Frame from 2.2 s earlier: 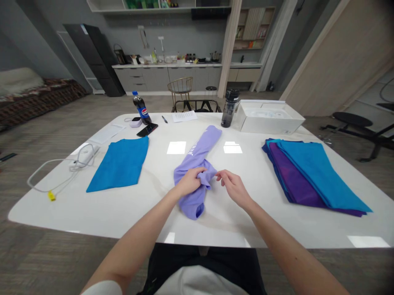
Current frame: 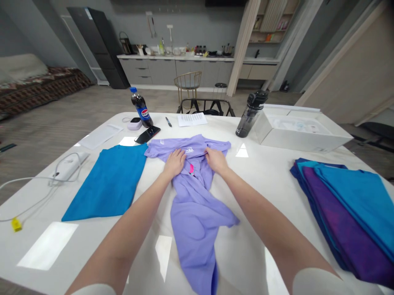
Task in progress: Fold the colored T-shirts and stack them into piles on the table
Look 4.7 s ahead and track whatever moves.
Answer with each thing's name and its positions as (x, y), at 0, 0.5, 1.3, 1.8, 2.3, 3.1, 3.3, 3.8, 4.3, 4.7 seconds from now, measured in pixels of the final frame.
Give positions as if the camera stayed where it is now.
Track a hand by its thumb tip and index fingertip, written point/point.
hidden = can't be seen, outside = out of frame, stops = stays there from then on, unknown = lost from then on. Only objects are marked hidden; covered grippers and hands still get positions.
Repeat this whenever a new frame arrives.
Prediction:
lavender printed T-shirt: (193, 182) (210, 184) (211, 186) (215, 182) (216, 178) (221, 196) (218, 203) (215, 208) (216, 219) (219, 222)
left hand: (185, 155)/(185, 151) (199, 165)/(193, 155) (198, 165)/(190, 155) (200, 152)/(195, 145) (203, 150)/(202, 146) (229, 229)/(239, 221) (198, 259)/(207, 258) (186, 289)/(187, 272) outside/(162, 288) outside/(179, 277)
right hand: (209, 153)/(206, 152) (271, 157)/(268, 150) (255, 168)/(256, 164) (235, 155)/(238, 148) (241, 152)/(242, 149) (244, 252)/(236, 236) (238, 255)/(228, 242) (218, 270)/(219, 253) outside outside/(296, 293)

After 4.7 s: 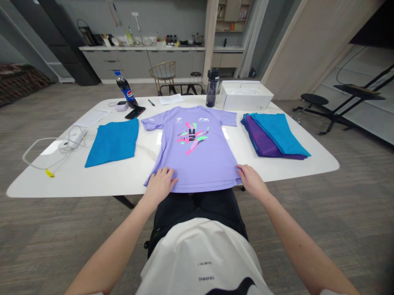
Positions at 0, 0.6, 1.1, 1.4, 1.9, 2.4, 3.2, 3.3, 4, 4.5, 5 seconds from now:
lavender printed T-shirt: (192, 141) (194, 144) (195, 145) (195, 144) (196, 146) (197, 152) (196, 149) (196, 149) (194, 145) stops
left hand: (177, 178)/(174, 173) (172, 177)/(167, 178) (177, 172)/(176, 165) (180, 169)/(175, 167) (180, 148)/(176, 141) (170, 118)/(167, 116) (161, 116)/(157, 112) (165, 114)/(161, 110) (165, 110)/(160, 106) (171, 116)/(168, 113) (186, 123)/(185, 118)
right hand: (239, 171)/(235, 168) (243, 175)/(242, 170) (253, 177)/(253, 177) (251, 175)/(252, 174) (219, 143)/(221, 138) (211, 116)/(213, 115) (215, 112)/(217, 110) (211, 111)/(212, 109) (209, 106)/(210, 107) (208, 113)/(211, 111) (194, 120)/(195, 116)

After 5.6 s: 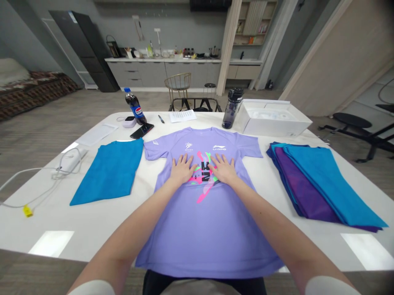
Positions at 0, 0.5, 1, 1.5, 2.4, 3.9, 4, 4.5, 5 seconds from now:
lavender printed T-shirt: (206, 180) (205, 180) (205, 180) (204, 178) (203, 178) (204, 163) (200, 174) (198, 181) (198, 181)
left hand: (197, 165)/(193, 156) (191, 144)/(189, 139) (189, 135)/(186, 130) (191, 147)/(188, 141) (200, 144)/(200, 140) unknown
right hand: (209, 164)/(210, 156) (213, 142)/(215, 138) (210, 136)/(213, 132) (228, 145)/(234, 140) (242, 139)/(244, 139) (193, 98)/(195, 104) (193, 107)/(192, 111) (206, 130)/(208, 129) (212, 128)/(213, 128)

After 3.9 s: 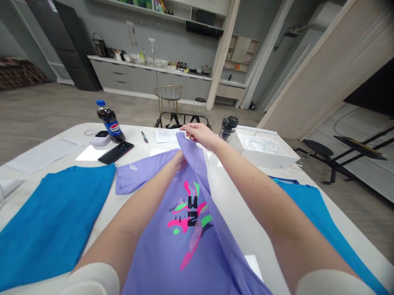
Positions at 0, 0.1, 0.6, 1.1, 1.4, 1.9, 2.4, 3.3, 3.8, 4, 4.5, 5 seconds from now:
lavender printed T-shirt: (193, 217) (186, 221) (183, 224) (183, 226) (183, 225) (184, 224) (185, 230) (183, 286) (178, 286) (179, 291) (179, 287) (178, 276)
right hand: (184, 130)/(186, 136) (183, 136)/(182, 139) (196, 156)/(198, 154) (203, 155)/(203, 154) (195, 164)/(197, 160) (201, 169)/(202, 164) (208, 230)/(213, 225) outside outside outside outside outside

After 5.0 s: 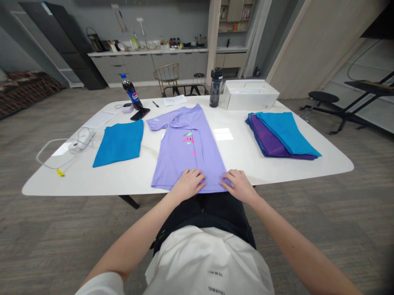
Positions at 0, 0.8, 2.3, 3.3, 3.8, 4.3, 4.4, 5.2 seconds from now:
left hand: (206, 184)/(205, 178) (182, 137)/(183, 133) (175, 118)/(172, 117) (168, 98)/(166, 100) (191, 113)/(190, 109) (191, 126)/(188, 119) (187, 129)/(185, 122) (176, 163)/(175, 161)
right hand: (221, 182)/(222, 179) (192, 125)/(191, 124) (197, 111)/(201, 109) (175, 106)/(174, 107) (203, 108)/(204, 110) (201, 121)/(201, 118) (201, 123)/(201, 120) (184, 145)/(181, 146)

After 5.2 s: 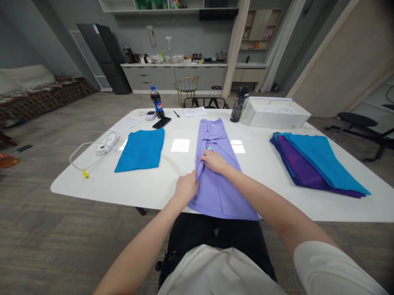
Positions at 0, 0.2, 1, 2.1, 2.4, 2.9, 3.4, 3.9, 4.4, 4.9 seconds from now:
left hand: (196, 181)/(195, 177) (196, 189)/(199, 186) (214, 201)/(215, 199) (211, 204)/(206, 185) (208, 166)/(205, 167) (215, 145)/(207, 138) (219, 149)/(214, 142) (214, 156)/(216, 153) (195, 195)/(209, 199) (198, 208)/(204, 211)
right hand: (205, 161)/(201, 162) (213, 161)/(209, 160) (220, 187)/(218, 178) (208, 147)/(209, 149) (221, 140)/(221, 143) (224, 137)/(225, 138) (219, 137)/(219, 133) (220, 160)/(217, 152) (236, 196)/(232, 197) (248, 213)/(245, 214)

